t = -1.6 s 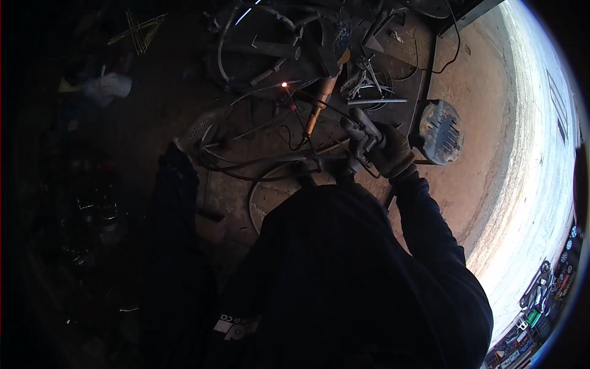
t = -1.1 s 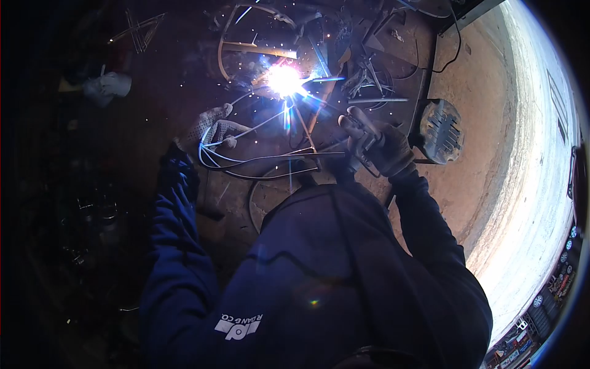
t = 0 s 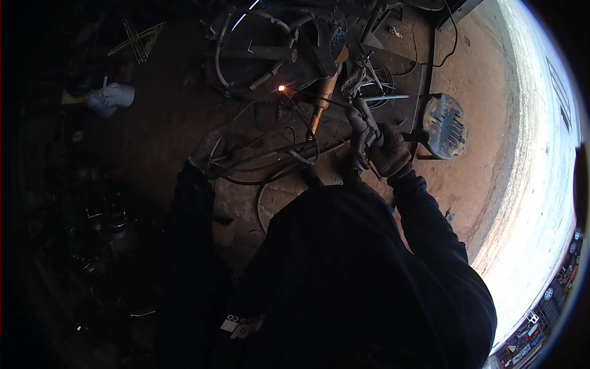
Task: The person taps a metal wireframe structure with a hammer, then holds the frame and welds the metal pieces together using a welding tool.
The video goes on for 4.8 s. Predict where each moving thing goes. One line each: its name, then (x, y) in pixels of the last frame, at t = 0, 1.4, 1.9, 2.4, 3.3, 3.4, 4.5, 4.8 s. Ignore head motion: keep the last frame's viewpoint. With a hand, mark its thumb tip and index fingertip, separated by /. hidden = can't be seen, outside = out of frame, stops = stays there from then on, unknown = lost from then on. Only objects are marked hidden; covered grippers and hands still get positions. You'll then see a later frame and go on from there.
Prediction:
curved metal wire frame: (269, 137) (266, 134) (268, 130) (272, 109) (268, 105) stops
welding electrode holder: (363, 129) (383, 131) (392, 135) (393, 140) (370, 129) (368, 129) stops
left hand: (227, 125)/(248, 136) (217, 117)/(236, 126) (220, 112)/(236, 118) (217, 104)/(227, 104) (217, 97)/(225, 110) (218, 97)/(225, 111) (222, 91)/(230, 92) (220, 96)/(226, 95)
right hand: (363, 146)/(368, 127) (381, 149)/(382, 133) (389, 154)/(392, 135) (392, 159)/(394, 141) (370, 148)/(375, 128) (369, 149)/(375, 129) (370, 147)/(375, 128) (366, 150)/(373, 128)

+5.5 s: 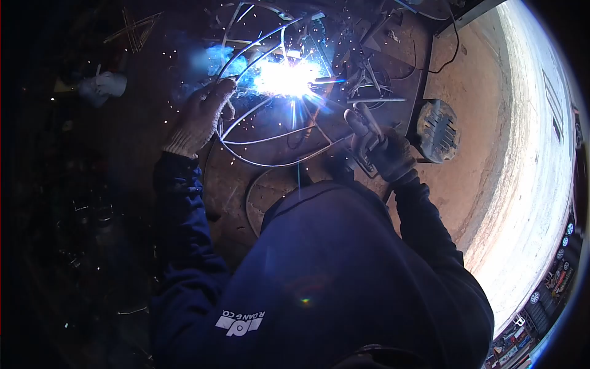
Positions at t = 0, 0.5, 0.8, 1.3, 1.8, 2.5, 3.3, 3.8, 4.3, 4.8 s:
curved metal wire frame: (275, 97) (274, 97) (275, 97) (274, 97) (276, 97) (275, 97) (278, 98) (278, 97) (275, 92) (280, 79)
welding electrode holder: (366, 133) (367, 133) (366, 133) (364, 133) (369, 133) (364, 134) (369, 132) (380, 135) (380, 141) (375, 141)
left hand: (233, 81)/(233, 99) (228, 81)/(229, 88) (229, 83)/(233, 87) (231, 83)/(235, 97) (228, 89)/(235, 81) (223, 93)/(226, 86) (226, 89)/(233, 85) (231, 99)/(234, 88) (233, 102)/(227, 74) (238, 95)/(226, 62)
right hand: (365, 145)/(369, 130) (367, 148)/(374, 128) (365, 150)/(373, 130) (363, 145)/(371, 125) (367, 148)/(375, 127) (362, 150)/(372, 129) (370, 145)/(375, 127) (377, 153)/(382, 137) (377, 161)/(383, 143) (372, 159)/(379, 140)

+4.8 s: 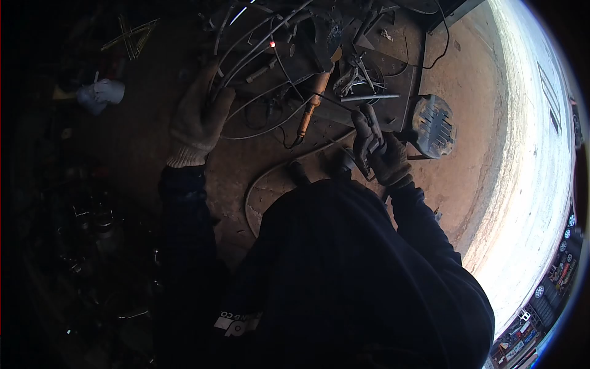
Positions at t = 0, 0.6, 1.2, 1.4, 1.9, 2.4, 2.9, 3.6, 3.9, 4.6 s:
welding electrode holder: (368, 134) (356, 126) (353, 125) stops
left hand: (228, 90)/(217, 59) (235, 92)/(220, 58) (241, 92)/(231, 55) stops
right hand: (365, 152)/(371, 134) (356, 143)/(365, 123) (356, 140)/(363, 121) (349, 137)/(354, 127) (355, 136)/(358, 121) (353, 143)/(363, 122) unknown

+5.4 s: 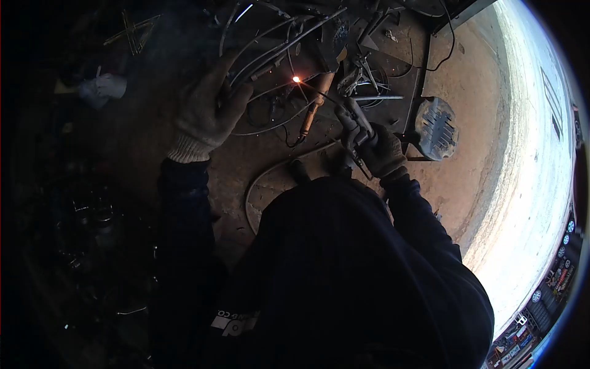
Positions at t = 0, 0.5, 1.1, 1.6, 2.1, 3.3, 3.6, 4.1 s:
curved metal wire frame: (277, 73) (278, 74) (278, 74) (277, 75) (280, 84) (253, 95) (254, 97) (258, 101)
welding electrode holder: (357, 128) (357, 128) (353, 128) (367, 125) (373, 132) (367, 128) (359, 123) (352, 120)
left hand: (248, 87)/(239, 51) (252, 89)/(244, 51) (245, 90)/(240, 56) (249, 91)/(238, 56) (255, 105)/(240, 66) (239, 136)/(208, 117) (245, 138)/(206, 117) (252, 143)/(209, 121)
right hand: (355, 146)/(366, 124) (354, 146)/(365, 124) (353, 143)/(364, 123) (366, 141)/(372, 124) (369, 151)/(376, 133) (366, 149)/(372, 131) (361, 146)/(366, 127) (356, 139)/(361, 125)

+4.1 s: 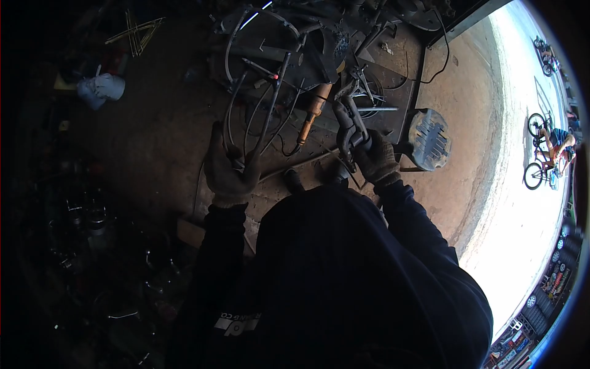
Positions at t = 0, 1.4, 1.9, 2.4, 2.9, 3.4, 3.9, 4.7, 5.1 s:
curved metal wire frame: (263, 108) (264, 106) (264, 104) (266, 104) (261, 93) (264, 91) stops
left hand: (255, 148)/(214, 124) (256, 149)/(215, 123) (258, 148)/(216, 120) (262, 146)/(219, 117) (255, 134)/(215, 104) (259, 135)/(219, 103) (257, 134)/(218, 103) (254, 141)/(223, 106) (258, 137)/(222, 105)
right hand: (354, 148)/(359, 134) (352, 151)/(360, 135) (350, 150)/(360, 132) (351, 150)/(360, 134) (351, 151)/(359, 136) (349, 149)/(358, 132) (351, 145)/(362, 134) (346, 145)/(360, 137) (343, 135)/(356, 145)

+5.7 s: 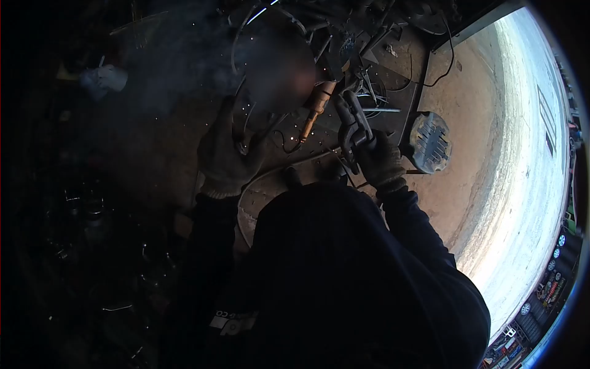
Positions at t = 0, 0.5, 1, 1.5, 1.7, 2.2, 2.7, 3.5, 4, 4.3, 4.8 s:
welding electrode holder: (352, 125) (351, 125) (349, 124) (352, 124) (351, 124) (349, 124) (349, 124) (348, 124) (346, 123) (347, 124) (368, 127)
right hand: (356, 145)/(366, 134) (353, 145)/(365, 135) (347, 141)/(359, 132) (355, 144)/(365, 131) (355, 144)/(364, 134) (353, 144)/(362, 134) (351, 141)/(360, 134) (352, 144)/(362, 131) (348, 139)/(358, 134) (344, 145)/(354, 137) (366, 148)/(374, 134)

